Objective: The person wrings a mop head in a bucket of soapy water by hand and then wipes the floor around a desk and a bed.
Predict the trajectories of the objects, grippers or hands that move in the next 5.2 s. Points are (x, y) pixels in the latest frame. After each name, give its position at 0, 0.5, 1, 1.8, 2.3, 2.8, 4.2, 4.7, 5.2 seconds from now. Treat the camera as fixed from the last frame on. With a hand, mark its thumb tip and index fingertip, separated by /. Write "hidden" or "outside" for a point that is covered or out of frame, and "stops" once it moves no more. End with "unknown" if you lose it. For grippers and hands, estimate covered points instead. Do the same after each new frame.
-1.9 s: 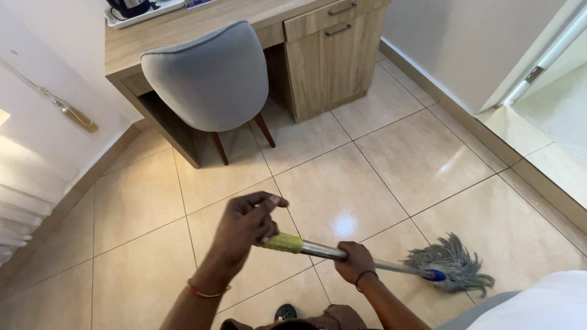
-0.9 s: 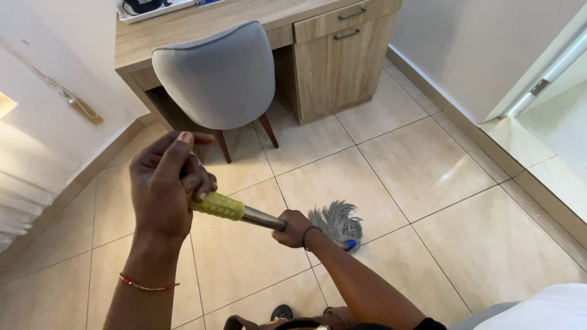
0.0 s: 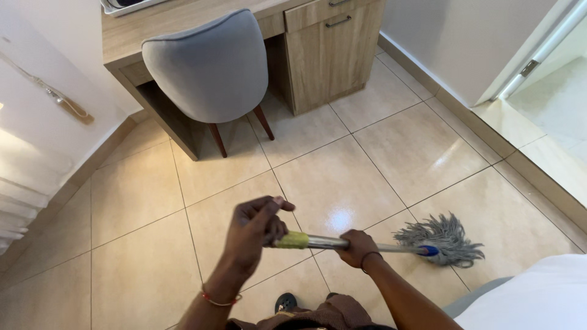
grey string mop with metal handle and yellow grip: (381, 248) (287, 193) (291, 208) (397, 233) (295, 188) (257, 187) (416, 154) (400, 148) (297, 152)
left hand: (280, 199)/(292, 211) (258, 170)/(268, 177) (143, 141)/(170, 149) (321, 181)/(327, 192) (236, 146)/(244, 159) (177, 151)/(198, 155) (354, 130)/(362, 139) (331, 92)/(337, 102) (256, 77)/(263, 92)
right hand: (335, 248)/(343, 250) (264, 210)/(261, 208) (262, 221)/(269, 222) (359, 237)/(365, 238) (270, 202)/(275, 203) (249, 208)/(253, 203) (379, 180)/(385, 177) (357, 167)/(361, 170) (260, 178)/(268, 178)

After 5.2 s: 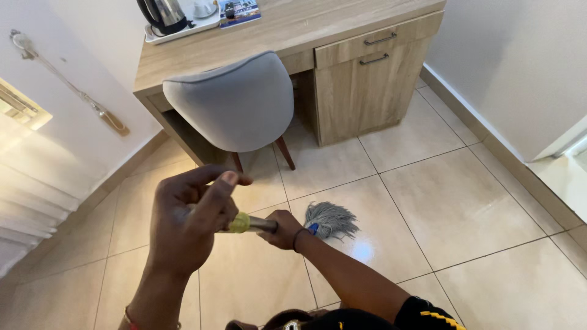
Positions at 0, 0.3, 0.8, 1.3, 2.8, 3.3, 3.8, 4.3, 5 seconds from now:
grey string mop with metal handle and yellow grip: (293, 229) (294, 238) (412, 257) (369, 254) (440, 256) (367, 240) (287, 229) (316, 229) (424, 237)
left hand: (232, 176)/(245, 186) (158, 180)/(181, 188) (315, 227)/(324, 238) (255, 203)/(267, 215) (352, 220)/(359, 230) (263, 176)/(277, 187) (264, 200)/(270, 204) (189, 161)/(203, 166) (340, 209)/(347, 216)
right hand: (258, 235)/(267, 235) (263, 244)/(273, 245) (371, 261)/(377, 264) (327, 254)/(334, 259) (395, 262)/(401, 260) (321, 237)/(330, 244) (257, 241)/(260, 235) (280, 240)/(290, 240) (385, 248)/(389, 247)

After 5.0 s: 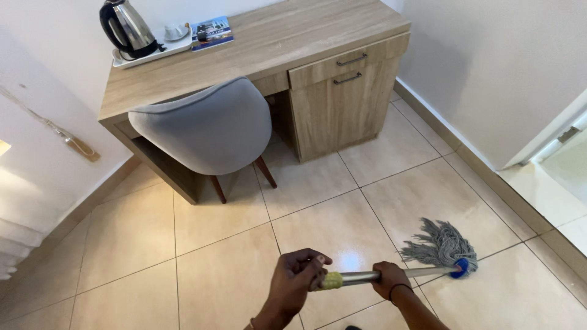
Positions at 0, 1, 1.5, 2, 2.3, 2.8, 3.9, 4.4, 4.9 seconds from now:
grey string mop with metal handle and yellow grip: (410, 272) (265, 261) (390, 222) (427, 218) (382, 216) (349, 203) (406, 286) (255, 240) (272, 261)
left hand: (321, 255)/(329, 263) (81, 219)/(109, 222) (310, 208)/(317, 209) (374, 221)/(376, 230) (352, 200)/(347, 212) (377, 173)/(374, 170) (320, 231)/(328, 243) (169, 215)/(187, 223) (135, 198)/(161, 201)
right hand: (372, 279)/(376, 278) (223, 283)/(231, 282) (354, 236)/(355, 233) (382, 233)/(390, 235) (330, 226)/(339, 233) (307, 226)/(312, 223) (360, 276)/(368, 285) (243, 248)/(247, 247) (249, 265)/(259, 264)

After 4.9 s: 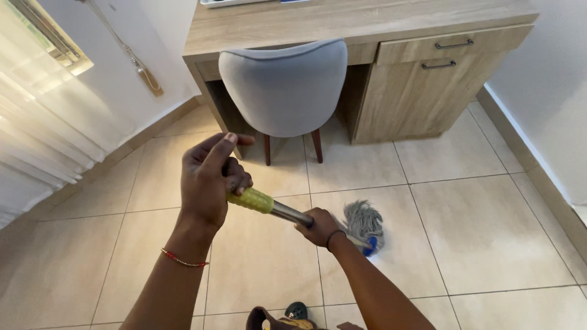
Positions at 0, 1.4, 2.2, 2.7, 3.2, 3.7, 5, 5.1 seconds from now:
grey string mop with metal handle and yellow grip: (330, 229) (375, 248) outside outside (363, 253) (380, 283) outside outside
left hand: (230, 134)/(251, 143) (408, 300)/(404, 291) (365, 258)/(373, 268) (410, 277)/(408, 284) outside (337, 197)/(353, 211) outside outside
right hand: (295, 226)/(304, 228) (310, 239)/(314, 237) (399, 300)/(400, 297) (401, 294)/(401, 297) (330, 247)/(332, 243) (331, 261)/(339, 260) outside outside

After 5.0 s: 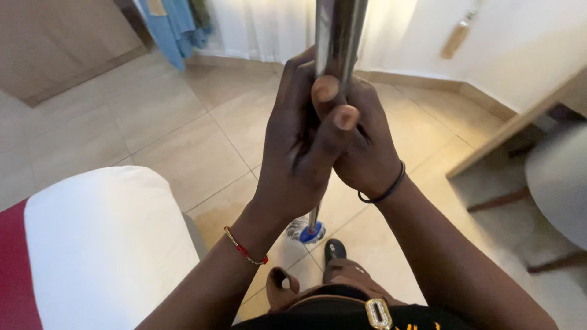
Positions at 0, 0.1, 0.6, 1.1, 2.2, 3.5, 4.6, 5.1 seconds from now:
grey string mop with metal handle and yellow grip: (319, 183) (287, 165) (164, 87) (20, 54) outside outside hidden hidden
left hand: (351, 118)/(344, 76) (328, 85)/(304, 45) (126, 4)/outside outside outside unknown
right hand: (325, 97)/(328, 119) (293, 58)/(287, 91) (106, 12)/(126, 49) outside outside unknown

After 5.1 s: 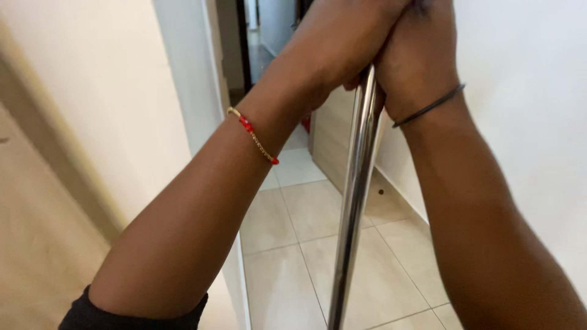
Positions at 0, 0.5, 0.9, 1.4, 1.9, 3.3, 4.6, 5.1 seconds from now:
grey string mop with metal handle and yellow grip: (358, 174) (369, 135) (356, 158) (360, 172) (372, 179) (399, 147) (356, 173) (377, 148)
left hand: outside/(384, 51) outside/(417, 2) (380, 146)/(371, 137) (368, 132)/(359, 128) (359, 143)/(354, 142) (389, 61)/(351, 51) (359, 147)/(350, 136) (412, 114)/(397, 95)
right hand: outside/(365, 17) outside (353, 161)/(347, 161) (372, 134)/(360, 125) (348, 91)/(344, 98) (420, 53)/(345, 61) (339, 99)/(349, 107) (352, 92)/(357, 91)

